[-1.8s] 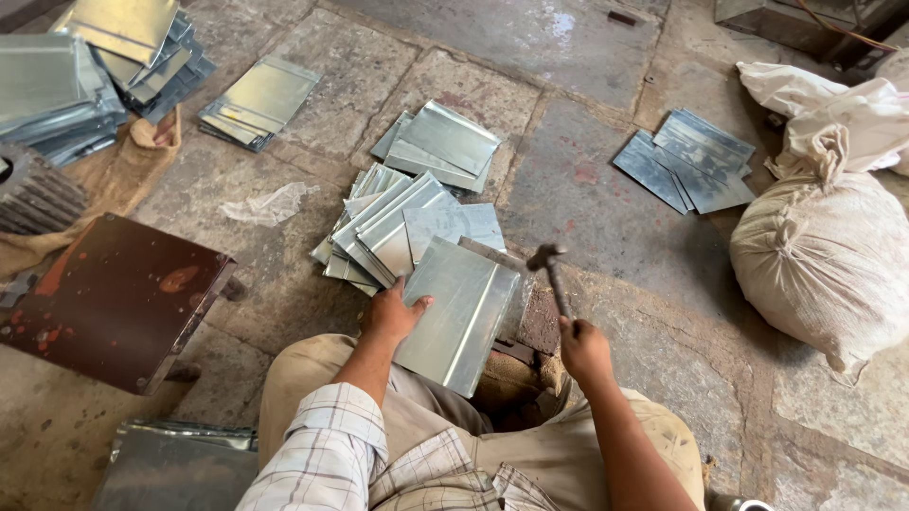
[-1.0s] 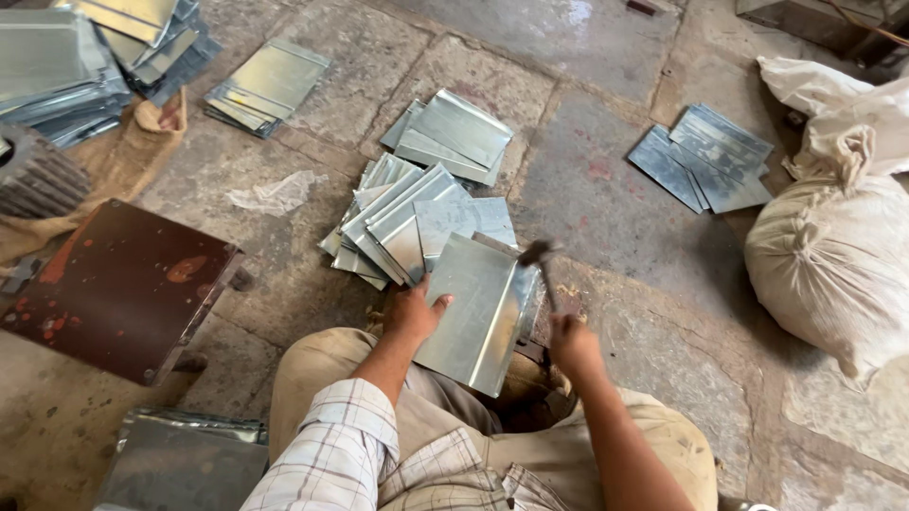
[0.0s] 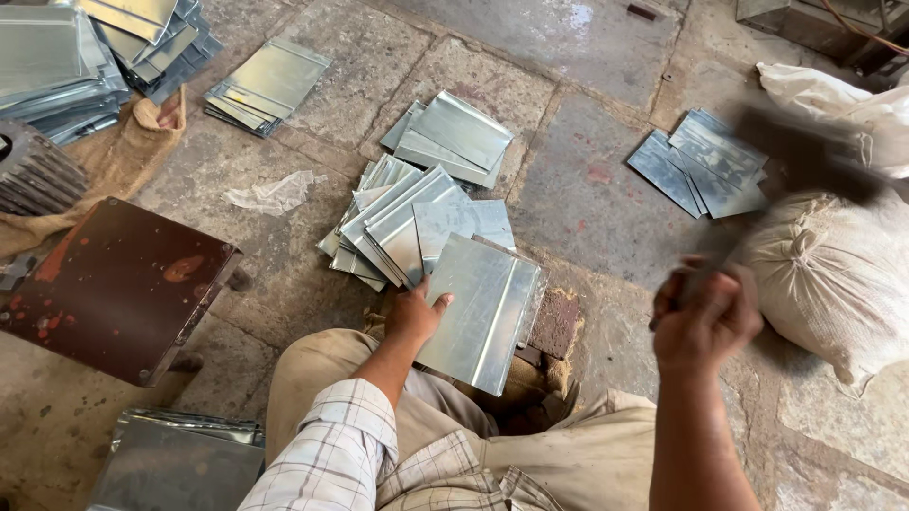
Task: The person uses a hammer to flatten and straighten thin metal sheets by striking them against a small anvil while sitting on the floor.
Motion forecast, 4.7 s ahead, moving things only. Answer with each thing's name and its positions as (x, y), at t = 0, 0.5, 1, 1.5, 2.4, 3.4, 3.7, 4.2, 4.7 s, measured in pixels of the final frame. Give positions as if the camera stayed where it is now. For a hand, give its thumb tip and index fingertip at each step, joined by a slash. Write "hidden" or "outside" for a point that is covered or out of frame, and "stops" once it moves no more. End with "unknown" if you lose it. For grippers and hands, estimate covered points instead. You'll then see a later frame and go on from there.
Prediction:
hammer: (760, 206) (567, 251) (537, 298) (844, 334) (522, 309) (699, 216) (617, 305) (819, 311) (623, 242)
galvanized metal sheet with creased edge: (477, 312) (477, 314) (474, 308) (476, 305) (476, 300) (476, 290) (477, 288) (473, 288) (467, 281)
right hand: (695, 283)/(671, 282) (582, 297)/(586, 298) (561, 326)/(561, 331) (739, 341)/(710, 311) (557, 340)/(555, 340) (666, 302)/(651, 299) (602, 345)/(590, 338) (712, 339)/(696, 306) (619, 313)/(616, 315)

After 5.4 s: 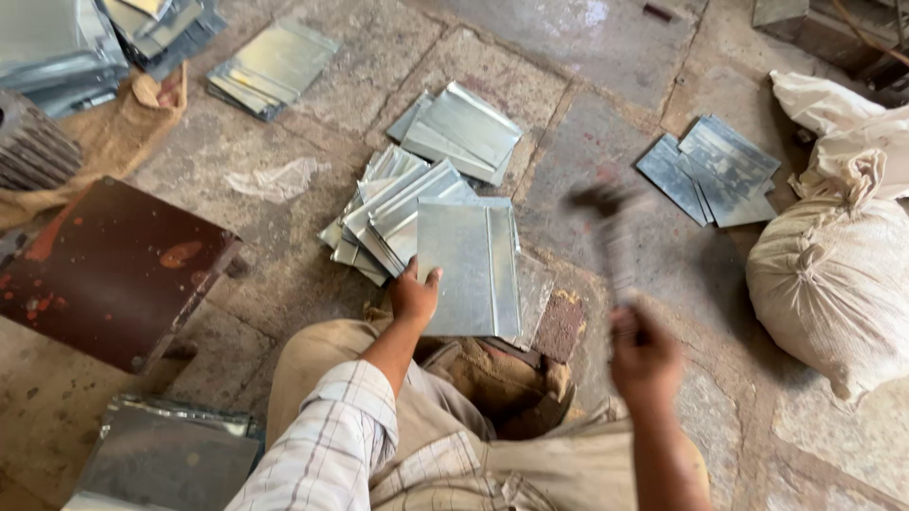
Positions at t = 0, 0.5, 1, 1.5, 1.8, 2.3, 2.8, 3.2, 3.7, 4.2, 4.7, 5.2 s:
hammer: (615, 244) (527, 317) (751, 374) (700, 264) (572, 325) (807, 343) (572, 266) (578, 343) (600, 343) (648, 318) (554, 311) (517, 326)
galvanized metal sheet with creased edge: (467, 270) (466, 268) (463, 265) (461, 265) (460, 264) (455, 259) stops
left hand: (440, 270)/(413, 256) (440, 269)/(414, 255) (436, 268)/(409, 255) (432, 266)/(406, 256) (431, 266)/(406, 256) (426, 264)/(410, 252) (422, 261)/(403, 251) (421, 263)/(400, 252) (420, 261)/(397, 251) (419, 261)/(396, 253) (417, 264)/(395, 256) (422, 263)/(401, 254)
right hand: (615, 317)/(619, 309) (541, 363)/(549, 352) (642, 364)/(647, 345) (653, 343)/(642, 327) (572, 360)/(564, 361) (702, 363)/(691, 335) (586, 339)/(591, 328) (575, 375)/(561, 363) (573, 379)/(568, 369) (596, 362)/(593, 346) (552, 357)/(553, 346) (540, 367)/(541, 358)

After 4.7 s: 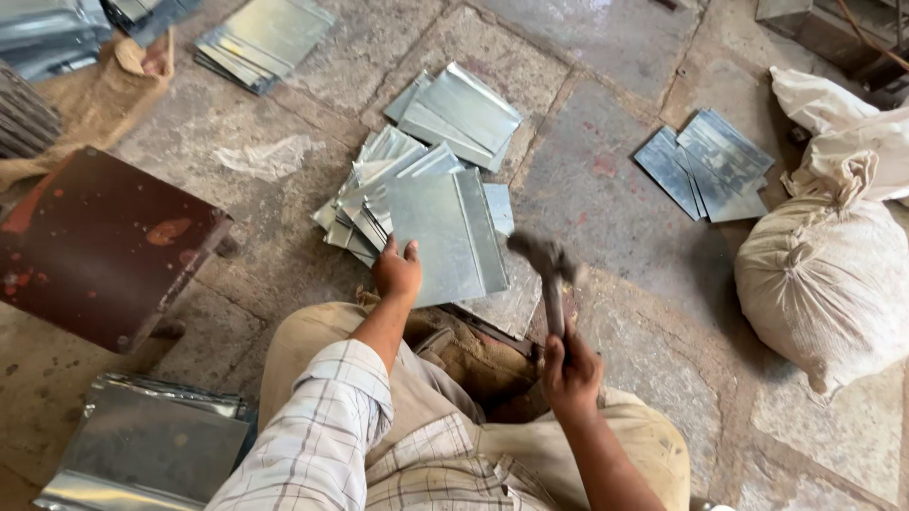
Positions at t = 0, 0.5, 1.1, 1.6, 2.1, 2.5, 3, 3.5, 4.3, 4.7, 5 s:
hammer: (551, 291) (513, 306) (757, 279) (590, 233) (535, 254) (563, 305) (608, 329) (782, 305) (674, 253) (527, 294) (519, 312)
galvanized metal sheet with creased edge: (446, 237) (446, 238) (466, 283) (464, 289) (463, 284) (467, 285) (486, 255) (466, 242) (447, 228) stops
left hand: (413, 241)/(390, 232) (418, 240)/(397, 230) (434, 274)/(416, 255) (432, 278)/(419, 260) (431, 276)/(418, 259) (440, 259)/(431, 269) (426, 250)/(424, 234) (434, 250)/(410, 248) (434, 242)/(399, 239) stops
right hand: (548, 336)/(549, 325) (534, 345)/(535, 338) (672, 304)/(661, 287) (583, 283)/(583, 274) (547, 288)/(552, 278) (563, 324)/(553, 329) (593, 344)/(591, 349) (713, 333)/(733, 322) (622, 303)/(631, 295) (530, 336)/(541, 313) (533, 346)/(540, 321)

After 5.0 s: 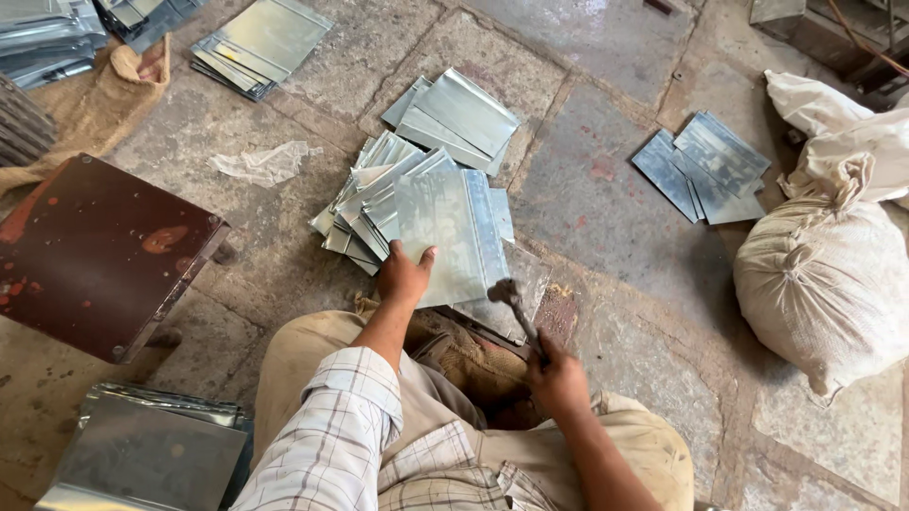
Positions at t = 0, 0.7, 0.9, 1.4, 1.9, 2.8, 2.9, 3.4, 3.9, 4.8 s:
hammer: (520, 315) (522, 307) (610, 246) (530, 293) (592, 323) (562, 257) (644, 217) (549, 278) (576, 297) (607, 219)
galvanized metal sheet with creased edge: (450, 238) (459, 248) (463, 250) (463, 257) (465, 261) (469, 275) (467, 275) (466, 284) (466, 289) (460, 294)
left hand: (437, 252)/(401, 249) (441, 256)/(405, 247) (443, 261)/(409, 249) (445, 263)/(411, 250) (446, 267)/(412, 252) (446, 276)/(413, 255) (446, 278)/(413, 255) (445, 284)/(409, 259) (444, 291)/(406, 265) (440, 299)/(403, 276)
right hand: (534, 349)/(541, 325) (535, 334)/(543, 318) (596, 301)/(609, 303) (539, 332)/(541, 327) (563, 331)/(568, 318) (565, 302)/(574, 290) (624, 282)/(632, 275) (553, 314)/(561, 306) (562, 321)/(570, 303) (599, 275)/(611, 262)

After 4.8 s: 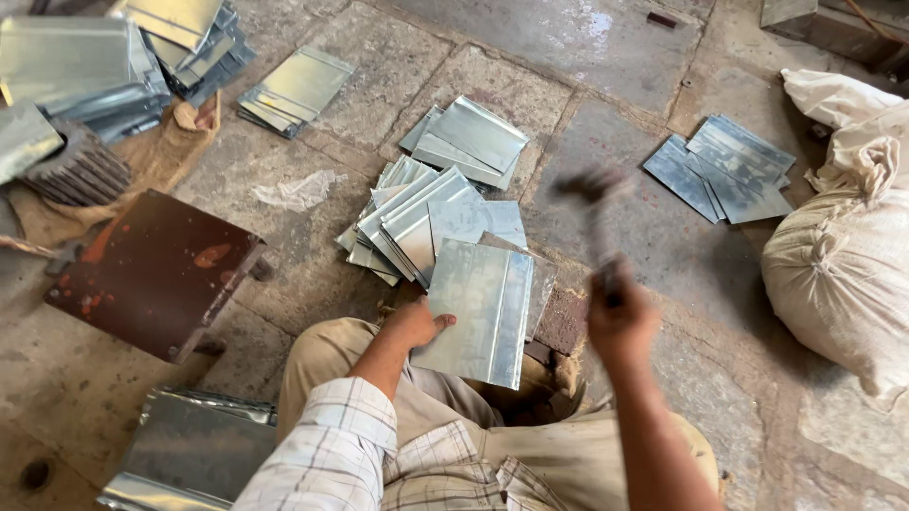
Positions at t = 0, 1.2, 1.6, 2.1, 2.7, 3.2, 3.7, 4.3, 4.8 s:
hammer: (601, 227) (549, 254) (657, 265) (607, 240) (571, 283) (559, 325) (555, 312) (543, 327) (543, 317)
galvanized metal sheet with creased edge: (474, 312) (476, 315) (476, 312) (474, 314) (473, 298) (322, 246) (89, 276) (48, 279) (48, 279)
left hand: (455, 317)/(421, 298) (454, 319)/(424, 306) (455, 318)/(423, 305) (455, 317)/(422, 302) (435, 288)/(429, 288) (293, 267)/(306, 270) (312, 307)/(315, 306) (415, 251)/(416, 258) (435, 249)/(429, 272)
right hand: (597, 282)/(608, 269) (564, 292)/(571, 272) (591, 290)/(599, 269) (587, 268)/(594, 255) (567, 323)/(578, 305) (556, 346)/(564, 328) (554, 348)/(570, 319) (558, 368)/(576, 337) (636, 400)/(668, 378)

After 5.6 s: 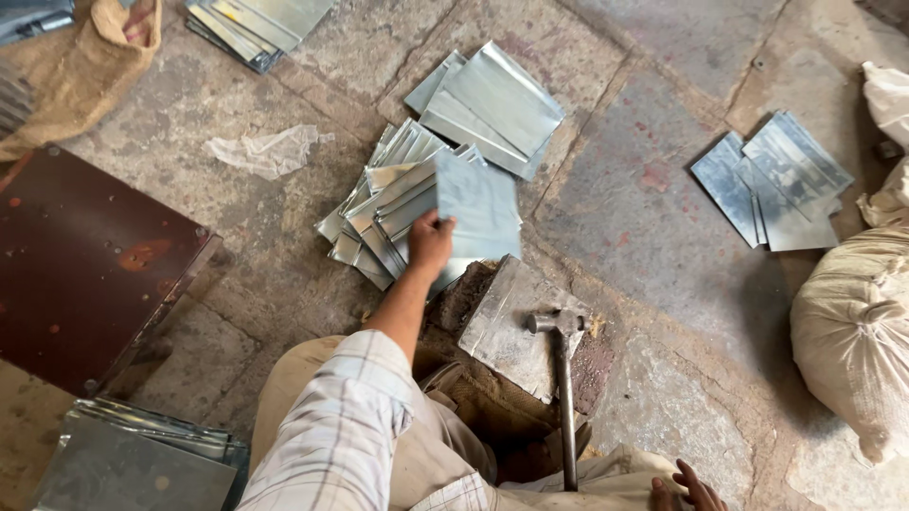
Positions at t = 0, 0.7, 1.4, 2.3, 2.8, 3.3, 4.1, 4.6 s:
hammer: (565, 380) (565, 380) (578, 404) (588, 401) (600, 403) (634, 453) (565, 398) (610, 410)
galvanized metal sheet with creased edge: (476, 207) (476, 288) (501, 328) (471, 308) (514, 362) (504, 349) (500, 347) (488, 332)
left hand: (454, 221)/(455, 217) (446, 292)/(441, 294) (497, 369)/(486, 359) (463, 331)/(458, 305) (517, 367)/(513, 336) (542, 379)/(537, 339) (494, 345)/(480, 308) (460, 318)/(437, 318)
right hand: (654, 465)/(684, 451) (557, 413)/(604, 388) (565, 398)/(562, 416) (568, 424)/(566, 425) (578, 419)/(578, 421) (607, 465)/(607, 470) (574, 458)/(590, 428) (601, 474)/(610, 462)

